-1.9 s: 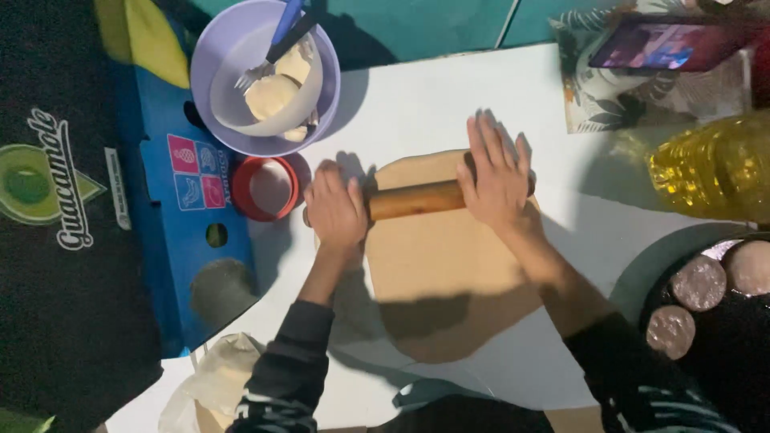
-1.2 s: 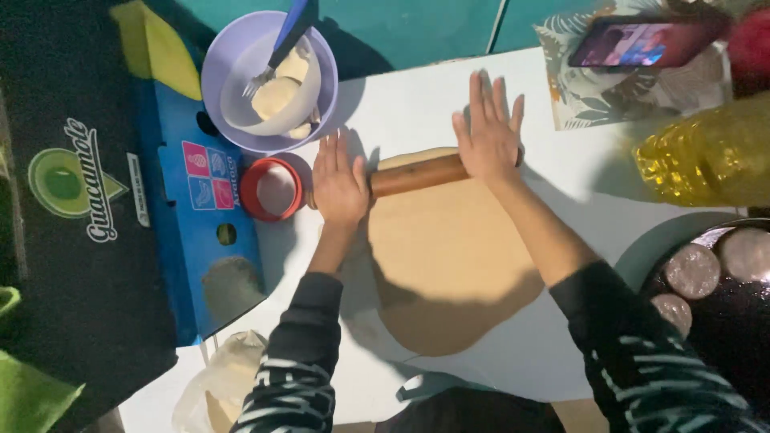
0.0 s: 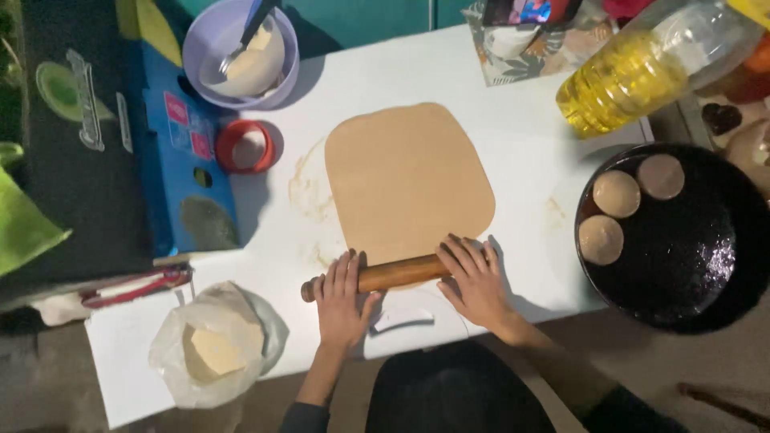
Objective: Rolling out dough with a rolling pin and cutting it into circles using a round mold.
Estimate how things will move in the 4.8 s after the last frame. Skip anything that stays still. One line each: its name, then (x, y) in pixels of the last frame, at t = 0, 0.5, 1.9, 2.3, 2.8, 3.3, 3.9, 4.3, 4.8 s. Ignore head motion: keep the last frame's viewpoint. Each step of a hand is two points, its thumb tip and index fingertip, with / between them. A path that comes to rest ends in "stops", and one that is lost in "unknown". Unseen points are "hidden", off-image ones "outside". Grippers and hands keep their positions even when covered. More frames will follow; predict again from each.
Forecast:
wooden rolling pin: (401, 273) (332, 235) (298, 238) stops
sheet of dough: (408, 190) (408, 190) (425, 186) (476, 222) (487, 234) (416, 165) (413, 173) (416, 170) (422, 169)
left hand: (372, 280)/(350, 246) (340, 291)/(310, 278) (374, 139)/(367, 138) (402, 209)/(392, 194) (401, 200)/(391, 182) (360, 100)/(348, 95) (391, 251)/(369, 252) (390, 241)/(384, 243) (397, 242)/(401, 240)
right hand: (439, 274)/(441, 239) (422, 222)/(435, 182) (449, 120)/(452, 118) (579, 172)/(562, 172) (591, 159)/(575, 161) (440, 79)/(445, 74) (479, 221)/(485, 212) (458, 218)/(472, 208) (469, 205)/(482, 197)

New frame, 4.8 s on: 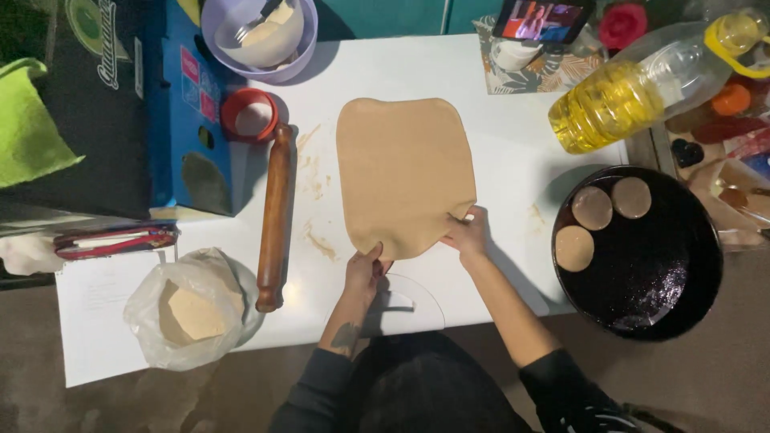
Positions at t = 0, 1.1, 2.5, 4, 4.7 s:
wooden rolling pin: (277, 216) (391, 229) (398, 210) (394, 119) (399, 92)
left hand: (375, 245)/(378, 244) (345, 261)/(329, 233) (354, 204)/(332, 176) (354, 116)/(346, 108) (355, 88)/(349, 84)
right hand: (446, 215)/(459, 209) (439, 234)/(441, 198) (439, 204)/(453, 170) (434, 120)/(450, 89) (438, 75)/(449, 52)

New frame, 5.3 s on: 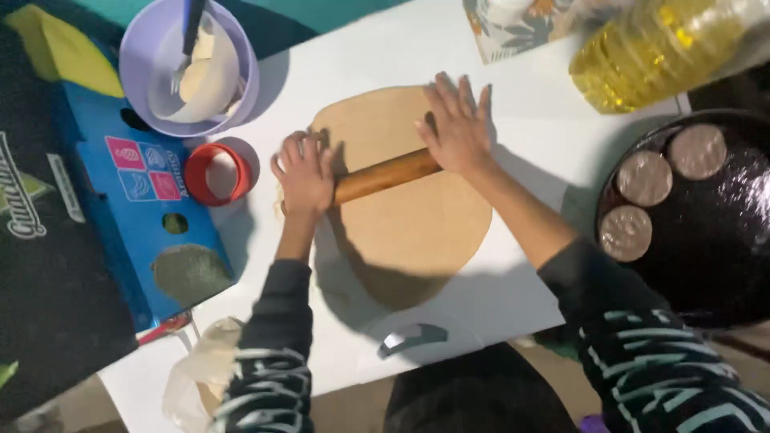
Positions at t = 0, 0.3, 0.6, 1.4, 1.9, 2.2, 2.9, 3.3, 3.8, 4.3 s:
wooden rolling pin: (385, 176) (409, 242) (413, 285) (282, 299) (243, 235) stops
sheet of dough: (403, 204) (403, 204) (403, 204) (403, 204) (403, 204) (406, 185) (416, 243) (491, 401) (407, 195) (404, 190)
left hand: (332, 173)/(319, 159) (372, 275)/(357, 242) (365, 243)/(350, 209) (328, 320)/(296, 311) (324, 198)/(281, 179) (339, 101)/(308, 89) (343, 203)/(336, 194) (367, 381)/(359, 353) (331, 96)/(324, 99) (360, 127)/(338, 90)
right hand: (430, 138)/(435, 114) (453, 260)/(456, 216) (448, 234)/(458, 188) (422, 224)/(423, 186) (411, 88)/(421, 51) (410, 88)/(418, 73) (498, 175)/(491, 164) (650, 278)/(627, 252) (435, 77)/(435, 76) (403, 112)/(405, 68)

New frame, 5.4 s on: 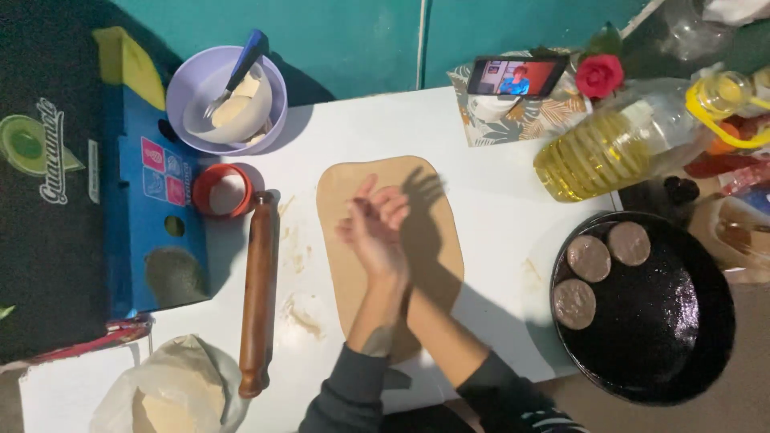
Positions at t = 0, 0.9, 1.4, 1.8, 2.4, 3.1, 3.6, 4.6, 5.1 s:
wooden rolling pin: (257, 291) (257, 291) (262, 275) (389, 323) (384, 263) (381, 268) (378, 242) (372, 195) (382, 253)
right hand: (388, 213)/(375, 201) (329, 285)/(290, 265) (447, 318)/(450, 297) (443, 331)/(447, 298) (433, 219)/(449, 187) (426, 255)/(440, 217) unknown

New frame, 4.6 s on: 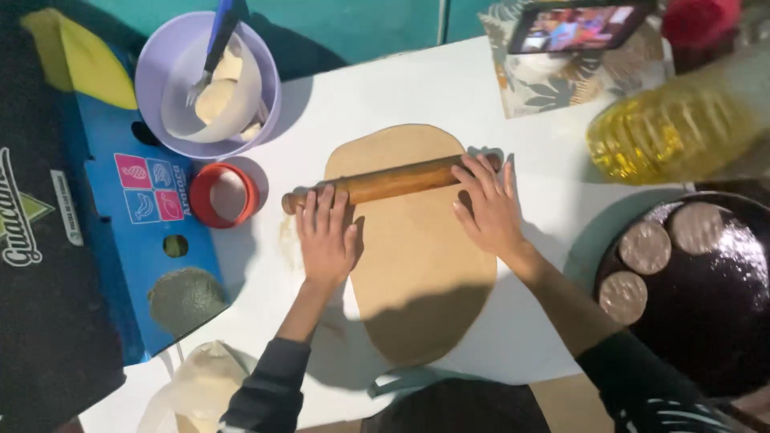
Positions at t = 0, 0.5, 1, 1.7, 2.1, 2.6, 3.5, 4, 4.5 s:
wooden rolling pin: (392, 182) (407, 255) (421, 340) (405, 394) (287, 340) (413, 308) (481, 233) (435, 245) (383, 271)
left hand: (351, 214)/(340, 186) (365, 281)/(356, 250) (378, 358)/(365, 325) (374, 412)/(358, 383) (310, 384)/(279, 381) (372, 327)/(353, 296) (493, 175)/(516, 146) (409, 183)/(428, 168) (365, 210)/(388, 183)
right hand: (455, 192)/(460, 161) (460, 274)/(468, 231) (469, 357)/(482, 307) (468, 368)/(473, 339) (458, 281)/(477, 245) (478, 291)/(480, 264) (513, 275)/(562, 280) (413, 304)/(465, 281) (326, 327)/(388, 287)

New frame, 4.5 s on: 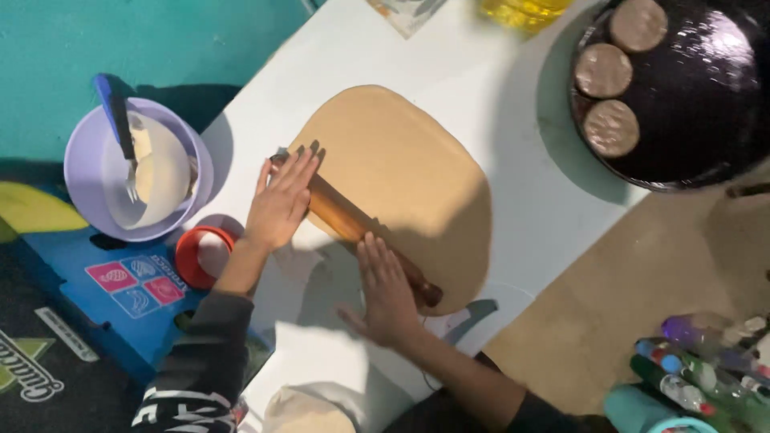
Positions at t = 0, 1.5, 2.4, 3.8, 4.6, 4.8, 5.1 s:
wooden rolling pin: (353, 226) (442, 243) (462, 212) (301, 278) (281, 285) stops
sheet of dough: (395, 198) (395, 198) (395, 198) (395, 198) (395, 198) (395, 198) (387, 178)
left hand: (315, 187)/(320, 153) (422, 185)/(435, 151) (452, 183)/(469, 148) (323, 262)/(258, 252) (297, 175)/(263, 161) (292, 147)/(263, 146) (293, 146)/(284, 150)
right hand: (342, 300)/(373, 238) (458, 276)/(508, 250) (447, 267)/(501, 234) (349, 352)/(334, 306) (357, 96)/(352, 59) (348, 94)/(350, 71) (355, 88)/(355, 82)

